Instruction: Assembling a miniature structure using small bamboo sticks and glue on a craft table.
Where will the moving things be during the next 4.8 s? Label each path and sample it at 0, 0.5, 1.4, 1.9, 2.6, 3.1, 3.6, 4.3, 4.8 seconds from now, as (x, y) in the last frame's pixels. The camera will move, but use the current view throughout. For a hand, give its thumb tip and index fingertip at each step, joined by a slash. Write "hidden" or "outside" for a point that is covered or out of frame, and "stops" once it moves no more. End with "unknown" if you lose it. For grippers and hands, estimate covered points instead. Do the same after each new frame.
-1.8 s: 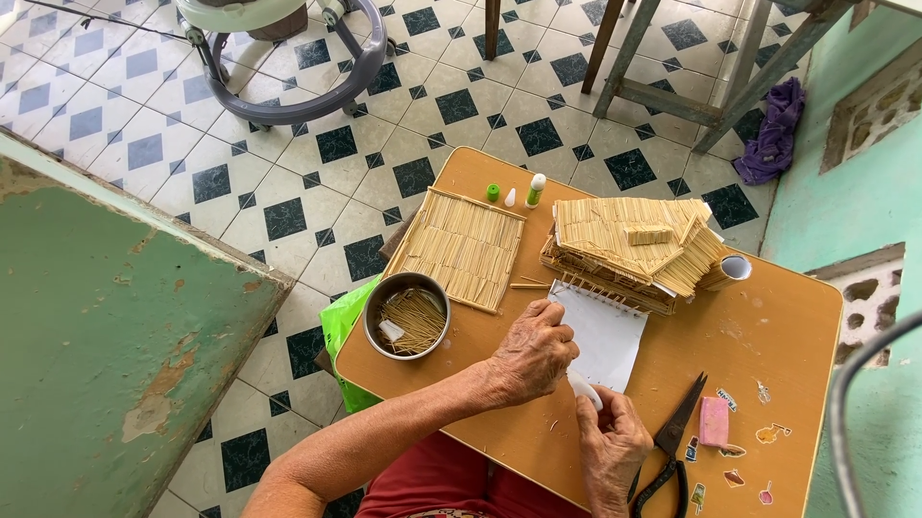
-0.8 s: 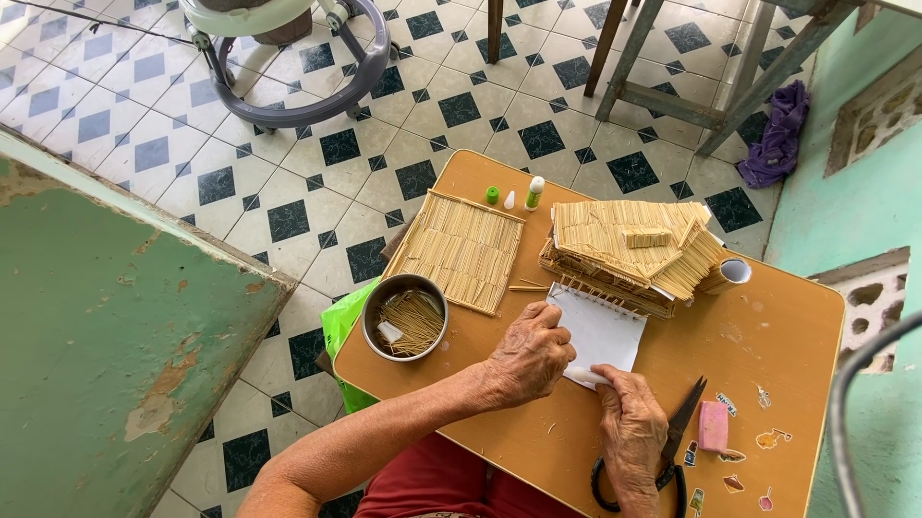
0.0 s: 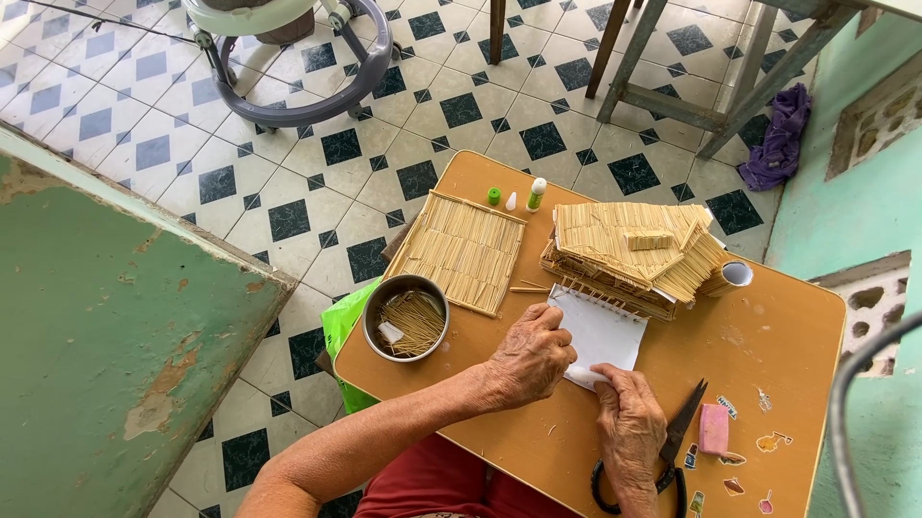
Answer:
small white glue bottle: (588, 376) (588, 377) (593, 383) (605, 389) (626, 408) (617, 420) (638, 439) (620, 446) (620, 445)
left hand: (556, 362)/(556, 363) (557, 361)/(558, 362) (558, 359)/(557, 363) (562, 357)/(556, 362) (567, 357)/(557, 361) (564, 357)/(557, 360) (562, 355)/(556, 360) (561, 354)/(555, 358) (576, 363)/(559, 357)
right hand: (601, 380)/(596, 366) (602, 379)/(597, 368) (600, 388)/(601, 378) (612, 393)/(612, 382) (632, 417)/(639, 406) (623, 432)/(632, 421) (645, 454)/(644, 439) (620, 465)/(623, 443) (621, 466)/(625, 444)

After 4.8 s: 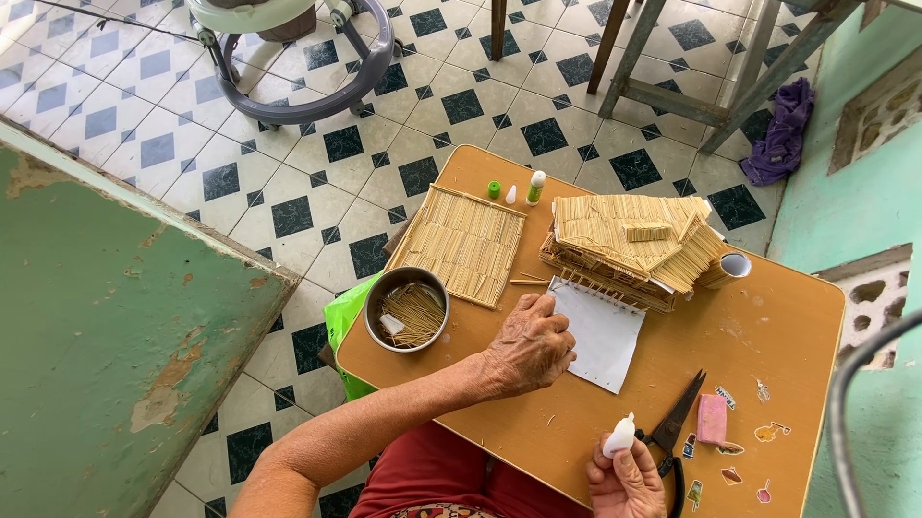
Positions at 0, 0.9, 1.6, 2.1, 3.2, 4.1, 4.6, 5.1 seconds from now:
small white glue bottle: (619, 436) (611, 443) (555, 445) (559, 443) (749, 339) (746, 346) stops
left hand: (575, 355)/(558, 348) (575, 440)/(576, 394) (557, 449)/(553, 440) (561, 446)/(559, 437) (495, 407)/(497, 401) (498, 409)/(499, 403) (498, 414)/(500, 407) (467, 403)/(467, 397)
right hand: (620, 457)/(624, 435) (602, 456)/(609, 438) (554, 461)/(561, 438) (558, 453)/(568, 441) (739, 335)/(763, 344) (743, 354)/(759, 350) (780, 381)/(795, 375) (502, 418)/(507, 403)

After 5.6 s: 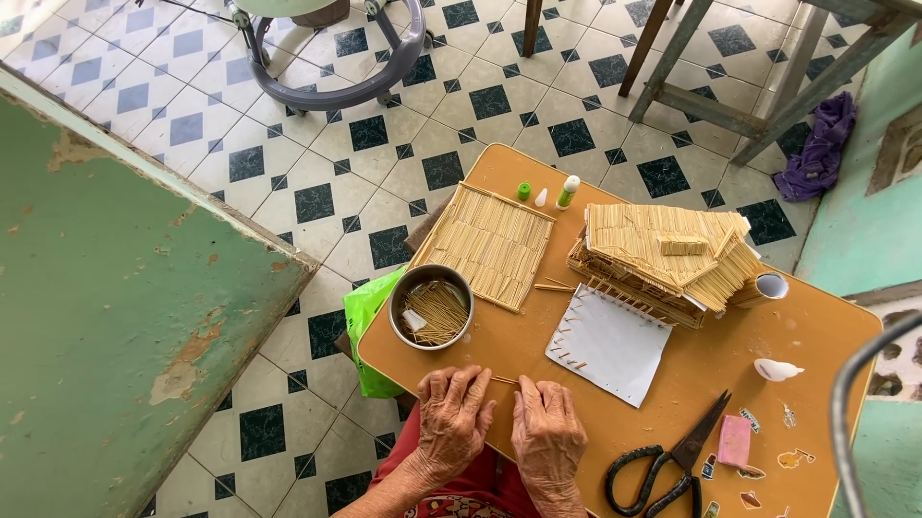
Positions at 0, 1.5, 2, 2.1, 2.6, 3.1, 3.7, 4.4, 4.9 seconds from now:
small bunch of bamboo sticks: hidden hidden hidden hidden hidden (441, 294) (418, 235) (679, 369) (685, 368)
left hand: (495, 398)/(486, 369) (451, 308)/(460, 304) (455, 306)/(457, 305) (457, 304)/(461, 305) (452, 303)/(460, 304) (441, 292)/(448, 283) (414, 237)/(424, 237) (682, 385)/(694, 394) (697, 373)/(704, 387)
right hand: (520, 391)/(525, 375) (535, 433)/(536, 420) (616, 402)/(622, 392) (610, 400)/(617, 390) (612, 401)/(617, 392) (609, 400)/(611, 392) (617, 404)/(617, 396) (711, 386)/(705, 364) (697, 359)/(691, 353)

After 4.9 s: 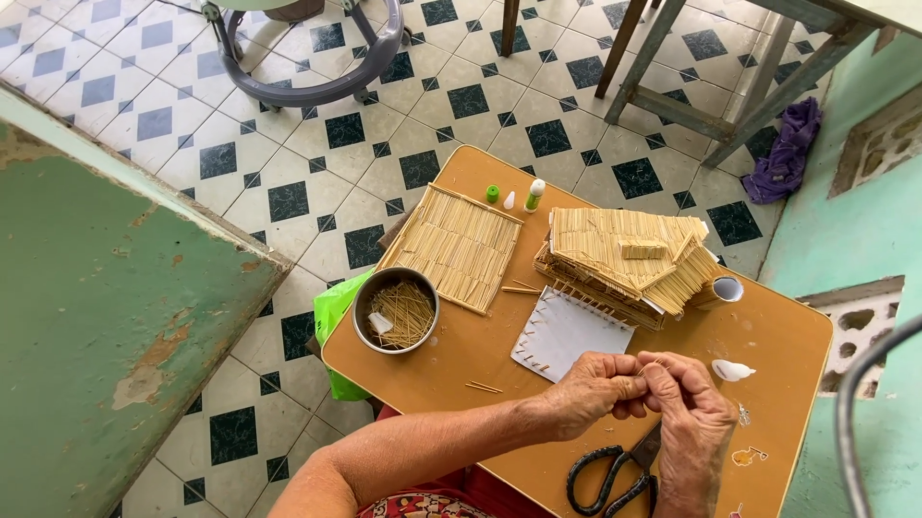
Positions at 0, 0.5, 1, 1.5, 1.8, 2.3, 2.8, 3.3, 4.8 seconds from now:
small bunch of bamboo sticks: (640, 373) (636, 329) (632, 312) (626, 312) (624, 323) (624, 323) (629, 325) (632, 327) (632, 364)
left hand: (652, 377)/(658, 391) (642, 341)/(647, 353) (625, 333)/(652, 333) (627, 319)/(632, 336) (623, 335)/(632, 351) (626, 333)/(633, 349) (633, 344)/(629, 367) (635, 334)/(640, 342) (577, 312)/(615, 340)
right hand: (650, 364)/(645, 358) (646, 339)/(639, 312) (662, 321)/(645, 295) (644, 316)/(635, 289) (635, 317)/(632, 305) (635, 325)/(628, 310) (631, 329)/(635, 318) (637, 313)/(644, 317) (639, 361)/(636, 357)

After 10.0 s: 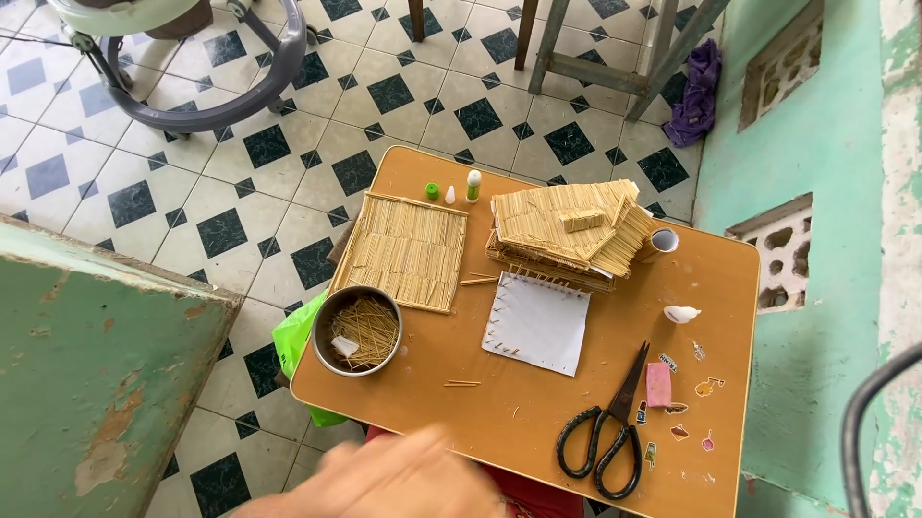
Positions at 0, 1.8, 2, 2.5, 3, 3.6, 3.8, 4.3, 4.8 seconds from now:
small bunch of bamboo sticks: hidden (607, 341) (596, 382) (574, 437) (534, 425) (545, 428) (557, 428) (573, 422) (608, 369)
left hand: (286, 502)/outside (587, 514)/outside (582, 458)/(593, 424) (569, 440)/(572, 446) (541, 419)/(535, 423) (551, 434)/(552, 426) (566, 436)/(564, 430) (575, 431)/(579, 434) (602, 378)/(609, 381)
right hand: (733, 502)/(725, 466) (614, 330)/(614, 331) (610, 373)/(605, 374) (587, 431)/(580, 425) (538, 427)/(542, 419) (549, 429)/(552, 423) (563, 429)/(563, 419) (583, 421)/(581, 407) (662, 389)/(685, 386)

